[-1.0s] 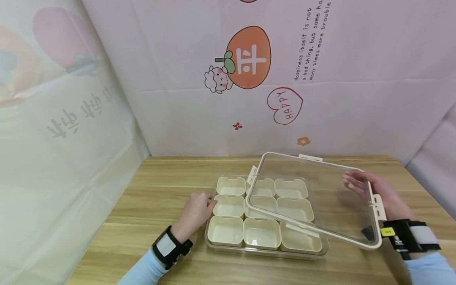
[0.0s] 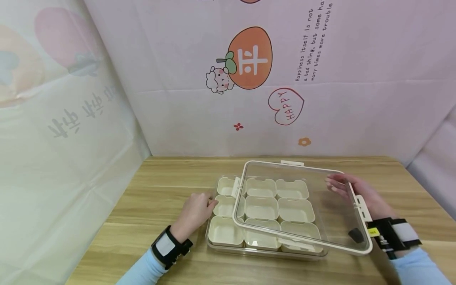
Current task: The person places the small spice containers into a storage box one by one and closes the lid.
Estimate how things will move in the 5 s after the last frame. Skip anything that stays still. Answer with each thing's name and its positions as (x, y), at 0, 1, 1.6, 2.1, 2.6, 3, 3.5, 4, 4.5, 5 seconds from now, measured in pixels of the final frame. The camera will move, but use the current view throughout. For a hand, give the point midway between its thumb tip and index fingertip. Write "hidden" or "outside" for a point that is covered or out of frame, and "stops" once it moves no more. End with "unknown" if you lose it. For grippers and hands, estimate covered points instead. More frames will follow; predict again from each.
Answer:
clear plastic lid with cream rim and latches: (299, 204) (280, 205) (272, 203) (265, 204) (265, 206) stops
left hand: (220, 202) (216, 207) (205, 202) (196, 195) (190, 193) (188, 193) unknown
right hand: (342, 176) (323, 176) (313, 173) (305, 172) (305, 173) (306, 174) stops

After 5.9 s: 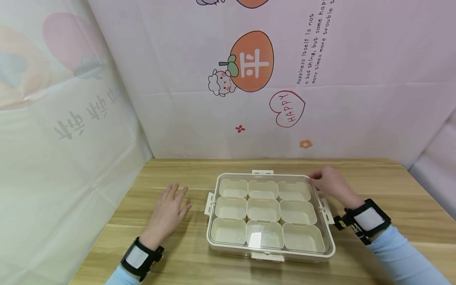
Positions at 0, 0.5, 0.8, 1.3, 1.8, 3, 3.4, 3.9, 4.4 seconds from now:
left hand: (192, 197) (194, 197) (198, 195) (216, 194) (216, 196) (218, 201) (223, 199) stops
right hand: (310, 181) (309, 180) (309, 180) (318, 190) (325, 203) (322, 208) (321, 206) stops

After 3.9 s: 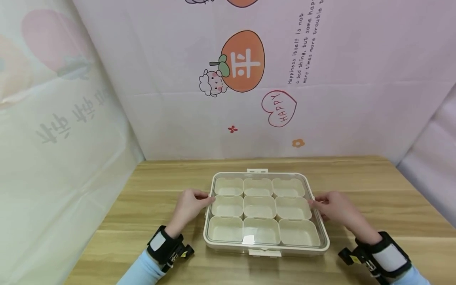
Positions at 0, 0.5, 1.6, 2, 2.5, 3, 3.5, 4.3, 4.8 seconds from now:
left hand: (217, 197) (216, 198) (250, 217) (262, 227) (277, 239) (283, 251) (283, 250) (276, 243) (275, 241)
right hand: (316, 201) (315, 202) (295, 171) (278, 169) (264, 173) (263, 176) stops

